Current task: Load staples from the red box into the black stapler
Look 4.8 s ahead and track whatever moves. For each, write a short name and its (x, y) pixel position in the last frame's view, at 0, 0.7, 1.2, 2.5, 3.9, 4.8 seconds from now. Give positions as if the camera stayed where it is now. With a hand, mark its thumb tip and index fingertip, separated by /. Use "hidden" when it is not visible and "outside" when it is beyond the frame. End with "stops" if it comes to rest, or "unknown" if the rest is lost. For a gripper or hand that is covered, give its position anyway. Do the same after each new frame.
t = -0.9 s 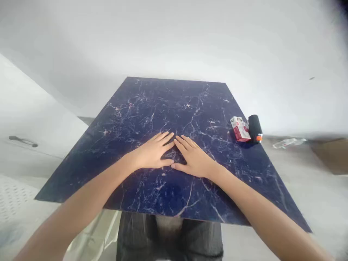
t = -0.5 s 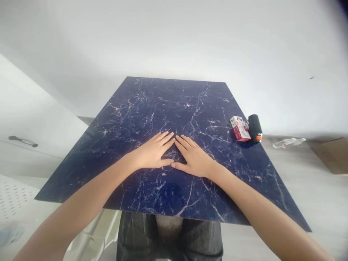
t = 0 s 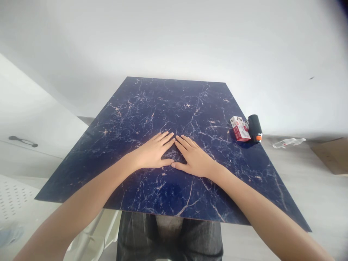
black stapler with orange button: (255, 128) (255, 128) (255, 128) hidden (120, 123) (119, 124)
right hand: (172, 166)/(173, 140) (172, 166)/(174, 140) (213, 124)/(223, 108) (124, 123)/(127, 111) (140, 114)/(132, 116) (139, 118)/(134, 119)

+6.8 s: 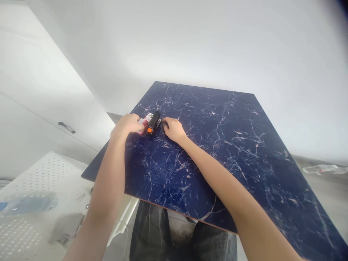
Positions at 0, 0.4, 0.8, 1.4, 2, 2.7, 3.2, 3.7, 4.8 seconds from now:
black stapler with orange button: (154, 123) (154, 123) (154, 123) (154, 123) (154, 123) (154, 123) (154, 123) (154, 125) (187, 152)
small red and white staple box: (143, 124) (159, 120) (211, 171) stops
small red and white staple box: (141, 132) (141, 132) (141, 132) (141, 132) (141, 132) (141, 132) (141, 132) hidden (155, 128)
left hand: (145, 126)/(140, 125) (163, 124)/(158, 119) (161, 116)/(158, 114) (204, 166)/(210, 153) (202, 164)/(207, 155) (202, 163)/(206, 154) (195, 146)/(196, 145) (159, 114)/(158, 112) (161, 131)/(157, 126)
right hand: (166, 126)/(162, 122) (173, 121)/(168, 116) (176, 118)/(171, 114) (202, 167)/(199, 144) (199, 167)/(197, 144) (199, 167)/(197, 144) (198, 167)/(195, 146) (198, 167)/(194, 150) (212, 159)/(204, 154)

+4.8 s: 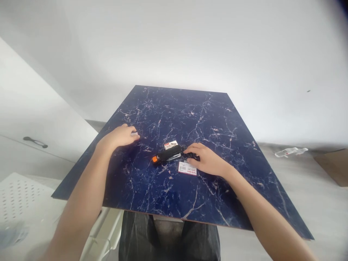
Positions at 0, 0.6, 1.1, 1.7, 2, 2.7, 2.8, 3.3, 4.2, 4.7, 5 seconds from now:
small red and white staple box: (134, 134) (170, 144) stops
silver strip of staples: hidden hidden hidden (188, 162) (188, 162) (193, 155) (193, 154) (195, 154) (186, 154) hidden hidden
left hand: (141, 136)/(137, 132) (165, 149)/(167, 147) (158, 162)/(159, 159) (157, 162)/(158, 159) (156, 161)/(157, 158) (154, 160)/(157, 157) stops
right hand: (190, 158)/(183, 154) (182, 159)/(180, 155) (183, 158)/(185, 159) (200, 160)/(200, 162) (192, 163)/(195, 162) (199, 156)/(201, 158) (197, 157)/(198, 157) (199, 153)/(198, 154) (191, 154)/(191, 155) (185, 156)/(183, 157) (186, 156)/(185, 157)

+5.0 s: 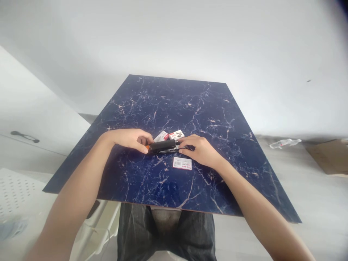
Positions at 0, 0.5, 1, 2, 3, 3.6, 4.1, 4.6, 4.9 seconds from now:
black stapler with orange button: (163, 146) (163, 147) (169, 143) (186, 141) (188, 143) stops
small red and white staple box: (182, 163) (182, 163) (182, 163) (201, 175) (173, 152) (179, 151) stops
small red and white staple box: (162, 137) (162, 137) (162, 137) (162, 137) (162, 137) (162, 137) (167, 137) (170, 142) (179, 139)
left hand: (148, 153)/(153, 147) (149, 156)/(150, 152) (163, 158)/(161, 152) (194, 179)/(199, 177) (168, 162)/(175, 147) (179, 159)/(177, 148) (161, 145)/(169, 136) (164, 149)/(171, 138) (175, 146)/(179, 137)
right hand: (182, 148)/(181, 149) (183, 156)/(179, 150) (180, 155)/(179, 152) (185, 143)/(186, 127) stops

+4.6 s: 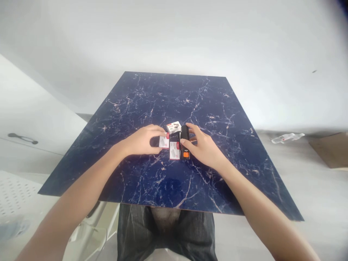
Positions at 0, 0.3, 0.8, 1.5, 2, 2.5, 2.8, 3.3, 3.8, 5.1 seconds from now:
small red and white staple box: (175, 150) (175, 150) (175, 150) (175, 150) (175, 150) (175, 150) (175, 150) (175, 150) hidden (175, 158)
small red and white staple box: (164, 141) (173, 137) (174, 135) (174, 135) (174, 135) (175, 134) (171, 138) (174, 148) stops
white box with a printed picture: (174, 128) (174, 128) (174, 128) (168, 123) (165, 123) (166, 119) (166, 119) (166, 119) (166, 119) (175, 133)
left hand: (160, 148)/(168, 137) (171, 144)/(175, 136) (171, 137)/(174, 136) (165, 129)/(168, 124) (168, 130)/(167, 125) (175, 136)/(180, 129) (175, 136)/(176, 131) (175, 159)/(177, 145) (177, 159)/(177, 146) (166, 161)/(177, 132)

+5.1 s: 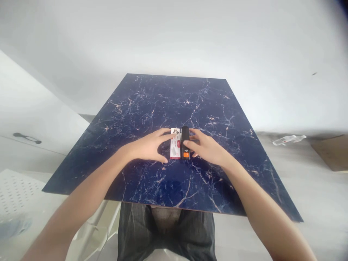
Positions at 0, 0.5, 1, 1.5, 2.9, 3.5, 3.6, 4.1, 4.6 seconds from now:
black stapler with orange button: (185, 143) (186, 143) (186, 143) (198, 137) (250, 122) stops
small red and white staple box: (175, 157) (175, 157) (176, 156) (188, 151) (238, 133) stops
small red and white staple box: (175, 149) (175, 148) (176, 148) (188, 142) (239, 127) stops
white box with a printed picture: (176, 133) (175, 134) (178, 132) (189, 129) (232, 117) stops
left hand: (167, 160)/(177, 133) (161, 150)/(166, 126) (174, 160)/(181, 133) (187, 155)/(191, 130) (169, 150)/(173, 131) (175, 156)/(181, 143) stops
right hand: (186, 141)/(187, 129) (200, 142)/(195, 146) (188, 164)/(187, 134) (202, 154)/(198, 133) (169, 150)/(166, 130) (167, 156)/(166, 133) stops

